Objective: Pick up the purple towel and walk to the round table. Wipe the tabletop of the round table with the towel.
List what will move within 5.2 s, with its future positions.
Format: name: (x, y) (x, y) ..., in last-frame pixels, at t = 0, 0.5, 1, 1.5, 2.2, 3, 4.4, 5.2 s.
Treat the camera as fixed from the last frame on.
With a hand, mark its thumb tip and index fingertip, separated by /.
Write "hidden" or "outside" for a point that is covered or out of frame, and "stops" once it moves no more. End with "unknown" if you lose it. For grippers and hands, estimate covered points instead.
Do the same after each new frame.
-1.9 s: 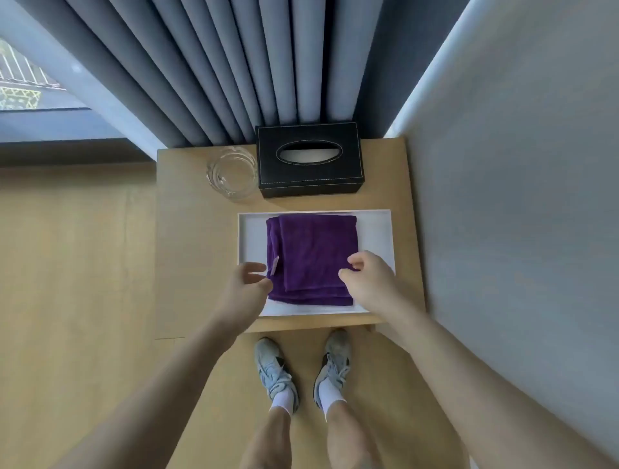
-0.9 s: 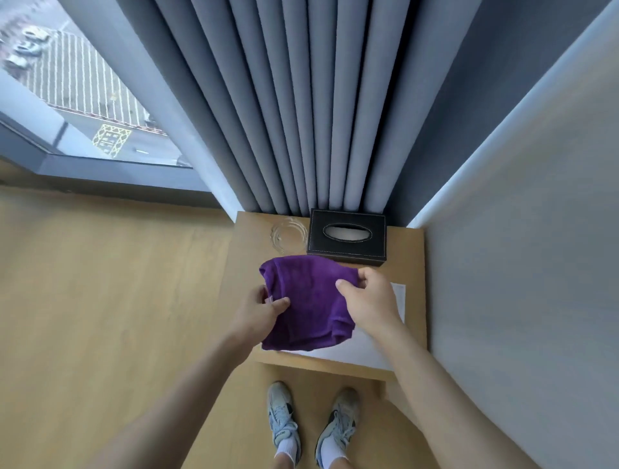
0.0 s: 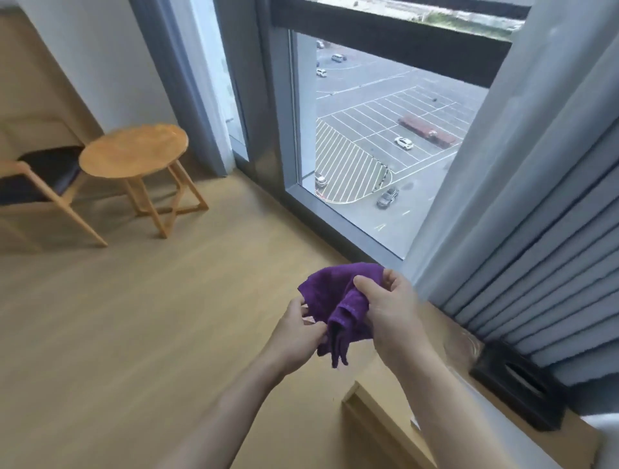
purple towel: (339, 305) (217, 249) (170, 215) (93, 179) (67, 129) (62, 114) (139, 106) (152, 141)
left hand: (325, 326)/(323, 303) (211, 258)/(220, 251) (154, 186)/(162, 193) (85, 158)/(99, 154) (55, 118)/(67, 121) (52, 113)/(54, 119) (120, 118)/(125, 113) (126, 145)/(131, 140)
right hand: (357, 281)/(359, 279) (221, 235)/(220, 241) (178, 185)/(191, 195) (107, 143)/(121, 167) (63, 110)/(73, 122) (56, 101)/(68, 113) (137, 112)/(136, 107) (137, 147)/(145, 140)

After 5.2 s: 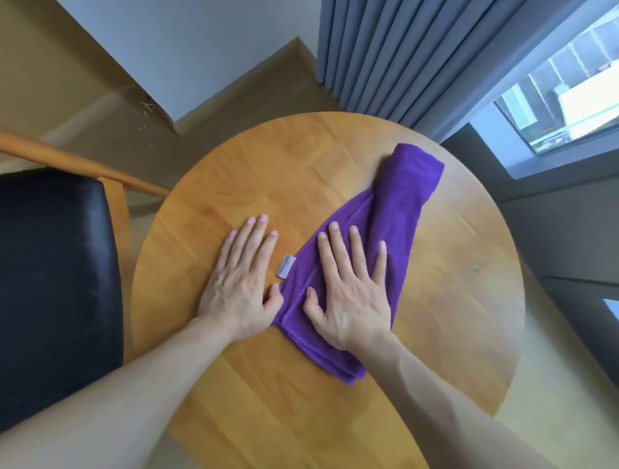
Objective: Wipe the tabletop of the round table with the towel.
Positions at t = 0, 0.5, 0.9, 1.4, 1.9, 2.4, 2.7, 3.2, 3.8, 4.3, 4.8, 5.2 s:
purple towel: (363, 256) (386, 253) (419, 254) (367, 264) (367, 260) (385, 263) (349, 257) (370, 236) (375, 232) (355, 252) (399, 266) (459, 279)
left hand: (273, 286)/(270, 232) (276, 284)/(269, 229) (275, 284)/(269, 229) (269, 283)/(269, 228) (268, 283)/(268, 229) (269, 283)/(269, 229) (268, 284)/(268, 229) (271, 280)/(269, 228) (270, 278)/(270, 227) (270, 278)/(270, 227) (290, 278)/(274, 231) (352, 287)/(338, 236)
right hand: (313, 291)/(326, 237) (337, 255)/(368, 216) (391, 263)/(433, 216) (332, 316)/(334, 254) (331, 276)/(347, 230) (361, 275)/(380, 228) (308, 292)/(323, 237) (346, 254)/(366, 206) (376, 265)/(367, 213) (331, 288)/(335, 231) (369, 296)/(386, 243) (436, 295)/(455, 247)

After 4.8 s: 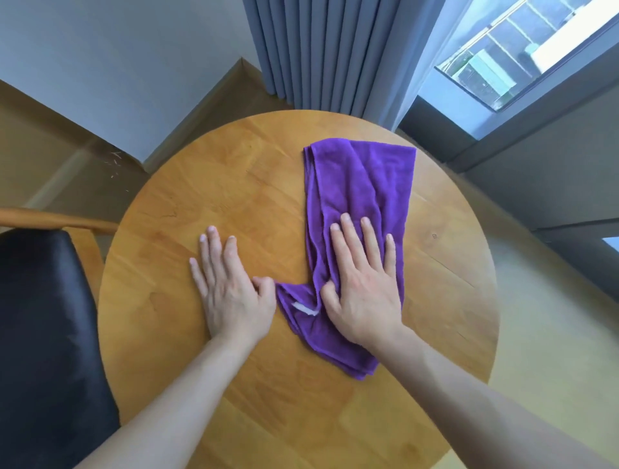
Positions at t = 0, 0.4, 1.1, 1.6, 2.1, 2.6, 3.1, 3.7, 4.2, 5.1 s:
purple towel: (354, 247) (416, 246) (418, 222) (417, 240) (389, 263) (400, 227) (401, 207) (384, 193) (384, 196) (381, 262)
left hand: (249, 282)/(226, 239) (313, 278)/(291, 231) (312, 278)/(287, 229) (312, 278)/(292, 228) (314, 280)/(302, 225) (312, 279)/(302, 224) (312, 279)/(300, 223) (313, 280)/(303, 224) (313, 279)/(302, 223) (315, 282)/(303, 228)
right hand: (330, 282)/(337, 227) (397, 267)/(407, 216) (400, 239)/(410, 193) (424, 274)/(409, 229) (374, 309)/(365, 254) (378, 252)/(400, 204) (390, 211)/(407, 164) (372, 223)/(371, 171) (399, 232)/(368, 185) (350, 258)/(333, 213)

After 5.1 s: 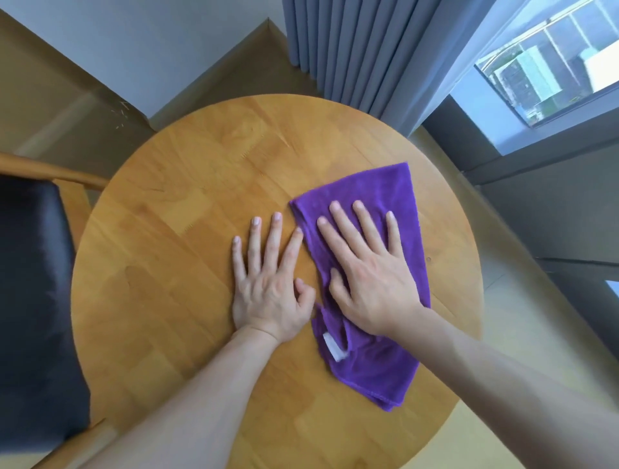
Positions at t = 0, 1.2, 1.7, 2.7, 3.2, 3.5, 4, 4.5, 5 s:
purple towel: (366, 280) (362, 246) (358, 253) (313, 217) (323, 209) (309, 268) (304, 218) (313, 209) (327, 230)
left hand: (296, 285)/(293, 229) (294, 286)/(294, 227) (257, 241)/(250, 184) (250, 235)/(238, 182) stops
right hand: (336, 269)/(326, 219) (344, 212)/(349, 158) (340, 214)/(340, 164) (293, 180)/(300, 129) (297, 170)/(298, 118) (301, 244)/(277, 196) (277, 190)/(257, 136) (291, 180)/(266, 133) (327, 211)/(280, 176)

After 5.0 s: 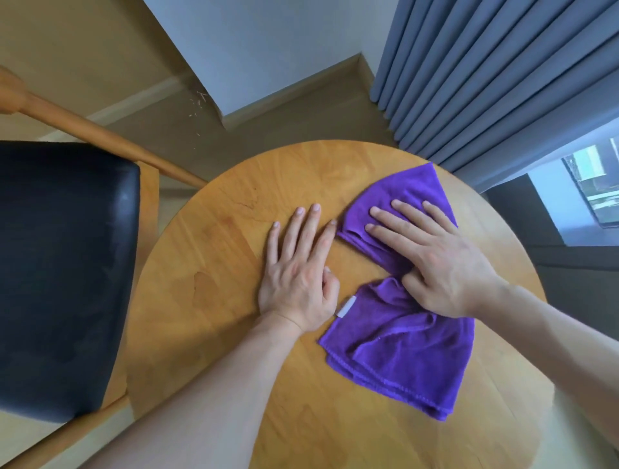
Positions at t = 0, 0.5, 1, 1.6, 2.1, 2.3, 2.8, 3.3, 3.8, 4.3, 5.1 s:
purple towel: (408, 295) (387, 324) (397, 295) (380, 291) (368, 283) (343, 269) (335, 261) (344, 321) (335, 294) (343, 243) (317, 253)
left hand: (324, 271)/(327, 220) (326, 273)/(326, 226) (326, 273)/(325, 216) (275, 274)/(274, 221) (271, 276)/(274, 220) (270, 277)/(274, 222) (270, 275)/(274, 222) (269, 273)/(272, 226) (268, 274)/(274, 222) (272, 275)/(275, 223) (249, 286)/(262, 227)
right hand: (412, 275)/(371, 225) (365, 300)/(353, 239) (382, 259)/(363, 205) (366, 252)/(380, 200) (351, 245)/(347, 185) (328, 230)/(350, 175) (313, 209)/(311, 164) (339, 292)/(310, 247) (312, 255)/(316, 202) (329, 202)/(351, 154) (301, 216)/(314, 164)

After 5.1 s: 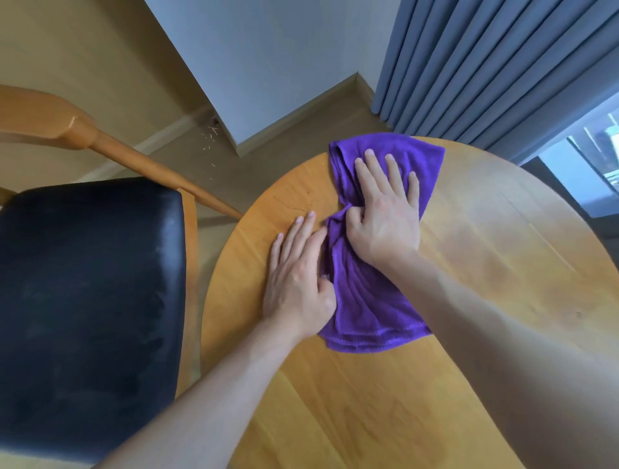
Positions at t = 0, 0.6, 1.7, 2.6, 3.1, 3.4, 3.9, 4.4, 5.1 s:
purple towel: (377, 244) (344, 255) (349, 285) (330, 281) (334, 263) (319, 304) (321, 272) (346, 285) (322, 348)
left hand: (320, 283)/(321, 226) (271, 281)/(249, 232) (269, 287)/(254, 241) (267, 288)/(251, 240) (267, 286)/(252, 239) (268, 287)/(253, 244) (266, 287)/(252, 240) (265, 284)/(250, 239) (242, 365)/(204, 332)
right hand: (358, 209)/(362, 161) (321, 217)/(325, 168) (338, 247)/(310, 213) (303, 248)/(297, 193) (311, 228)/(308, 176) (302, 282)/(279, 229) (301, 240)/(296, 190) (328, 247)/(309, 204) (287, 326)/(269, 269)

